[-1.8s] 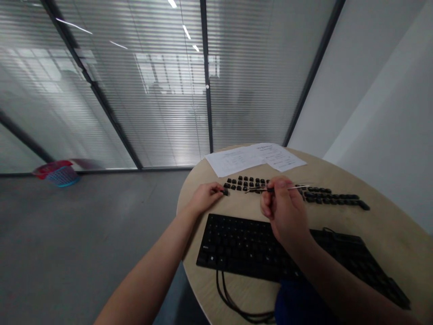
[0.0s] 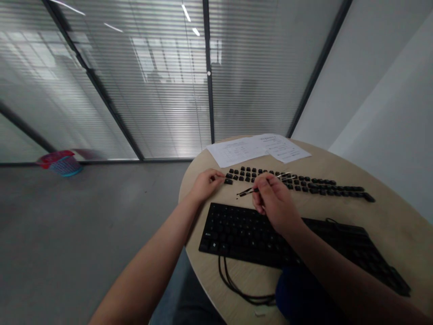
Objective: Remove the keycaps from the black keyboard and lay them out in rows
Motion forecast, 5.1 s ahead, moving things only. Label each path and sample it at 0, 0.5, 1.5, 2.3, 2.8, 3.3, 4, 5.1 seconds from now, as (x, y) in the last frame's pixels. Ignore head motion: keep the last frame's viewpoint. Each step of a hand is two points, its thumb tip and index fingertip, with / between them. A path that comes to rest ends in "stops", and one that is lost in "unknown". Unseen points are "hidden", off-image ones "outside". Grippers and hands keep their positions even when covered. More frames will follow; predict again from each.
wire keycap puller: (257, 188) (237, 215) (237, 217) (237, 218) (236, 218) (237, 218) (244, 213) (258, 197)
black keycap: hidden hidden hidden hidden hidden hidden (218, 230) (231, 179)
left hand: (222, 179)/(224, 178) (228, 185)/(226, 190) (231, 185)/(230, 190) (230, 186)/(230, 190) (230, 190)/(229, 194) (221, 231)/(225, 230) (219, 228)/(221, 232) (231, 182)/(234, 176)
right hand: (254, 177)/(256, 189) (225, 221)/(229, 224) (224, 223)/(230, 225) (226, 221)/(230, 223) (227, 221)/(231, 224) (227, 222)/(230, 225) (235, 207)/(239, 217) (260, 184)/(258, 197)

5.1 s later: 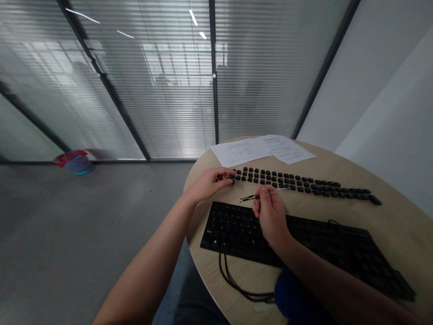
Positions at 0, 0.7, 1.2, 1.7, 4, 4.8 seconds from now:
wire keycap puller: (258, 196) (256, 197) (255, 198) (257, 197) (276, 224) (248, 219)
black keycap: (231, 178) (241, 180) (238, 181) stops
left hand: (233, 181)/(236, 176) (242, 184)/(242, 182) (239, 185)/(239, 182) (231, 174)/(235, 173) (214, 162)/(220, 164) (219, 164)/(225, 167)
right hand: (260, 183)/(258, 196) (259, 184)/(256, 198) (258, 185)/(255, 199) (260, 183)/(258, 198) (265, 217)/(266, 220) (237, 223)/(239, 229)

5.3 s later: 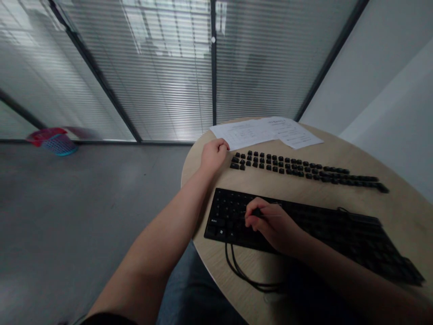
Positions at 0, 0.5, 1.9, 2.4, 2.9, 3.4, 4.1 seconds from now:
wire keycap puller: (257, 213) (268, 196) (273, 185) (274, 186) (275, 186) (275, 186) (265, 202)
black keycap: hidden (247, 200) (250, 161) (248, 167) stops
left hand: (223, 147)/(229, 151) (240, 158)/(244, 161) (246, 165)/(250, 163) (246, 170)/(247, 169) (246, 170)/(246, 168) (244, 160)/(243, 161) (259, 195)/(254, 197)
right hand: (247, 219)/(248, 226) (267, 189)/(265, 198) (272, 176)/(268, 187) (270, 179)/(266, 187) (272, 178)/(269, 188) (274, 178)/(270, 188) (258, 197)/(259, 207)

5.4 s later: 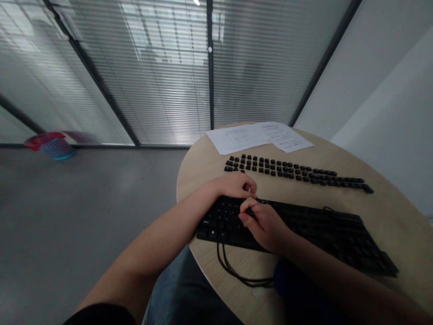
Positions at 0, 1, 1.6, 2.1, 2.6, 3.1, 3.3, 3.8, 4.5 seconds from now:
wire keycap puller: (250, 211) (286, 178) (313, 205) (318, 209) (316, 209) (296, 213) (277, 221) (262, 209) (259, 221)
black keycap: hidden (265, 182) (255, 167) (249, 172) (248, 173) hidden hidden hidden hidden
left hand: (255, 198)/(252, 197) (263, 186)/(265, 181) (251, 169)/(255, 168) (246, 174)/(247, 173) (246, 173)/(247, 172) (254, 181)/(252, 182) (258, 195)/(255, 193) (257, 199)/(256, 198) (256, 199)/(251, 193)
right hand: (240, 214)/(242, 219) (275, 177)/(275, 182) (311, 202)/(310, 208) (317, 212)/(313, 215) (318, 212)/(312, 214) (292, 214)/(289, 219) (273, 217)/(272, 224) (252, 209)/(255, 215) (247, 224)/(251, 228)

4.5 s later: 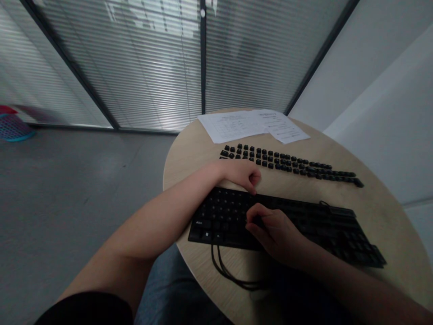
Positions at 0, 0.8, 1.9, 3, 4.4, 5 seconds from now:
wire keycap puller: (258, 220) (296, 186) (289, 178) (287, 180) (265, 218) (285, 195)
black keycap: hidden (269, 188) (252, 163) (249, 164) hidden hidden
left hand: (253, 194)/(248, 188) (268, 184)/(269, 180) (249, 164)/(249, 165) (248, 166)/(250, 164) (257, 195)/(246, 188) (267, 184)/(262, 184)
right hand: (245, 224)/(250, 229) (287, 183)/(286, 191) (285, 174)/(281, 181) (281, 178)/(278, 184) (252, 224)/(256, 228) (273, 192)/(274, 199)

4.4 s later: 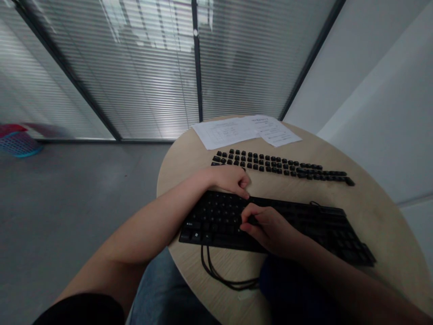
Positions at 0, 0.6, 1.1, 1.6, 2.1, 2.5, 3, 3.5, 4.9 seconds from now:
wire keycap puller: (252, 219) (270, 196) (275, 182) (273, 180) (273, 182) (274, 183) (277, 184) (263, 205) (267, 200)
black keycap: hidden hidden (257, 185) (253, 153) (252, 167) (250, 170) (249, 170) hidden hidden
left hand: (247, 198)/(237, 191) (254, 186)/(250, 186) (256, 188)/(256, 184) (249, 153)/(254, 155) (249, 168)/(252, 169) (247, 172)/(249, 171) (251, 162)/(249, 163) (258, 165)/(255, 168) (258, 166)/(257, 169)
right hand: (240, 226)/(244, 229) (259, 193)/(261, 200) (267, 180)/(267, 186) (267, 177)/(266, 183) (267, 179)/(265, 185) (266, 180)/(265, 186) (270, 178)/(270, 186) (249, 208)/(254, 216) (262, 191)/(264, 200)

